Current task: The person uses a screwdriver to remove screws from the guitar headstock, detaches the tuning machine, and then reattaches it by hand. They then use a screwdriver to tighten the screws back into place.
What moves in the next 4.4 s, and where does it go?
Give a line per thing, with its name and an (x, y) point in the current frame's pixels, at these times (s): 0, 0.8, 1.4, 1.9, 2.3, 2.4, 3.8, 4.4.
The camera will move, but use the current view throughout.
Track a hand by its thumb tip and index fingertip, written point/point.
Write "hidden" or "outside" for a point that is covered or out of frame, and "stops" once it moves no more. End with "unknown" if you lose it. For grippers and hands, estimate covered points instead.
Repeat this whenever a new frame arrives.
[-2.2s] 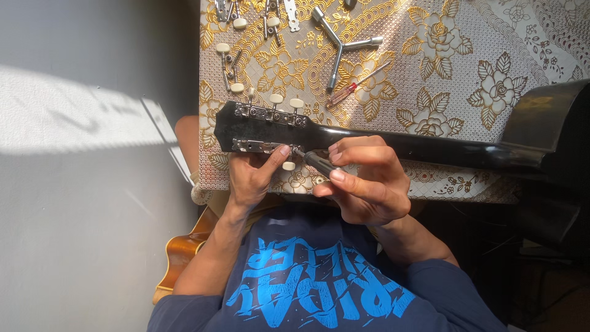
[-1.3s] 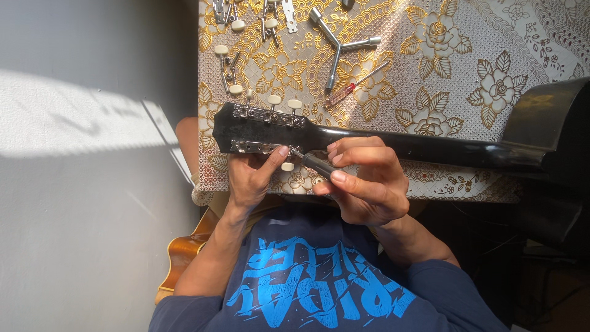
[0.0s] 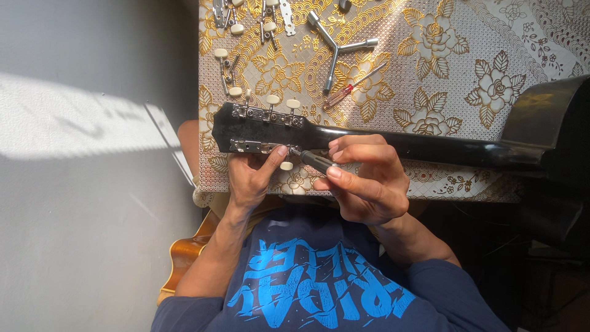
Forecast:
black-handled screwdriver: (317, 162) (313, 162) (310, 154) (303, 158) (306, 157) stops
left hand: (284, 147)/(281, 142) (285, 160)/(273, 144) (294, 153)/(257, 133) (291, 154)/(270, 136) (293, 153)/(271, 137) (293, 151)/(271, 135) (292, 153)/(270, 134) (295, 151)/(261, 137)
right hand: (321, 181)/(325, 173) (320, 180)/(321, 172) (318, 170)/(318, 167) (309, 172)/(312, 164) (315, 169)/(318, 160) (318, 170)/(316, 161) (317, 170)/(315, 161) (311, 175)/(317, 166)

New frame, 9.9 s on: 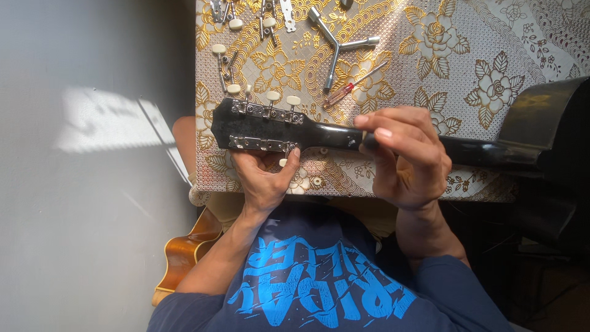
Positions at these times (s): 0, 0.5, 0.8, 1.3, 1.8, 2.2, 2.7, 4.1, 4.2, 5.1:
black acoustic guitar: (444, 149) (444, 151) (437, 150) (438, 149) (438, 149) (440, 154) (436, 162) (395, 166) (395, 166) (417, 163)
black-handled screwdriver: (369, 142) (390, 106) (398, 92) stops
tuning peg with cream knob: (283, 162) (283, 162) (283, 162) (284, 161) (285, 162) (288, 167) (284, 185) (285, 186) (285, 186) hidden
small metal tuner gear with screw: (291, 146) (290, 146) (289, 147) (292, 146) (307, 148) (307, 156) (299, 170) hidden hidden (230, 102)
left hand: (287, 155)/(252, 140) (293, 154)/(261, 141) (290, 154)/(256, 137) (277, 170)/(263, 141) (272, 159)/(263, 140) (269, 156)/(254, 140) (218, 128)/(199, 114) (210, 107)/(204, 101) (210, 108)/(204, 100) (222, 140)/(211, 122)
right hand: (363, 145)/(372, 137) (356, 100)/(355, 101) (304, 150)/(293, 153) (295, 152)/(292, 153) (308, 147)/(309, 145) (307, 154)/(307, 154) (300, 171)/(300, 169) (241, 103)/(244, 103) (234, 101)/(237, 102) (271, 193)/(274, 184)

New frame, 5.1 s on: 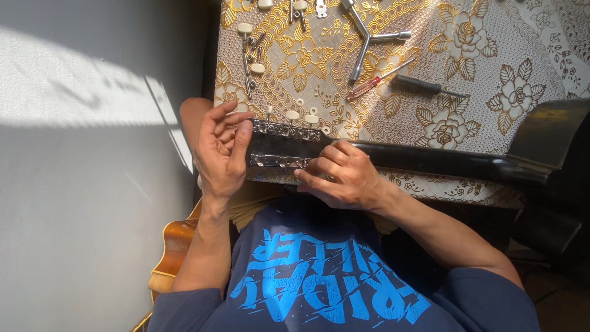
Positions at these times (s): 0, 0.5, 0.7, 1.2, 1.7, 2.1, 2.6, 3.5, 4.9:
black acoustic guitar: (444, 163) (452, 164) (453, 167) (422, 167) (448, 168) (438, 162) (457, 160) (432, 160) (431, 162)
small red-handled screwdriver: (379, 79) (379, 79) (379, 79) (379, 79) (379, 79) (368, 96) (346, 133) (271, 162) hidden
left hand: (246, 124)/(235, 105) (250, 125)/(247, 111) (250, 123)/(250, 110) (246, 129)/(247, 117) (250, 143)/(243, 123) (264, 153)/(259, 125) (257, 149)/(254, 121) (252, 147)/(261, 134) (253, 149)/(261, 136)
right hand: (296, 183)/(298, 175) (318, 181)/(315, 179) (330, 157)/(317, 151) (271, 105)/(274, 106) (369, 54)/(371, 58) (373, 86)/(350, 81) (370, 144)/(366, 133) (273, 168)/(278, 164) (255, 184)/(244, 181)

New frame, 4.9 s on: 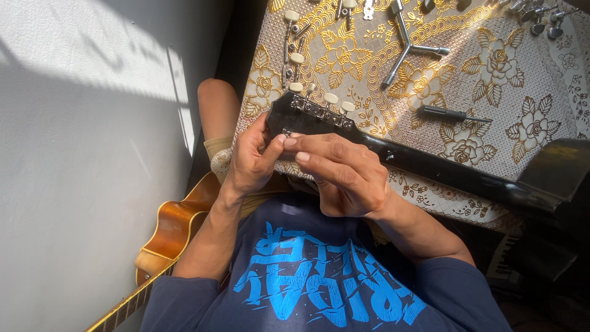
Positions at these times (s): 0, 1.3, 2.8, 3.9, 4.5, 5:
black acoustic guitar: (452, 175) (474, 184) (485, 172) (487, 177) (483, 172) (484, 172)
small red-handled screwdriver: hidden (317, 149) (321, 98) (322, 109) (322, 104) (319, 103)
left hand: (281, 134)/(291, 123) (290, 136)/(290, 134) (297, 106)/(300, 102) (293, 110)/(296, 104) stops
right hand: (302, 164)/(293, 159) (317, 158)/(316, 154) (323, 105)/(330, 96) (327, 114)/(325, 113) (329, 111)/(325, 106) (324, 120)/(328, 107)

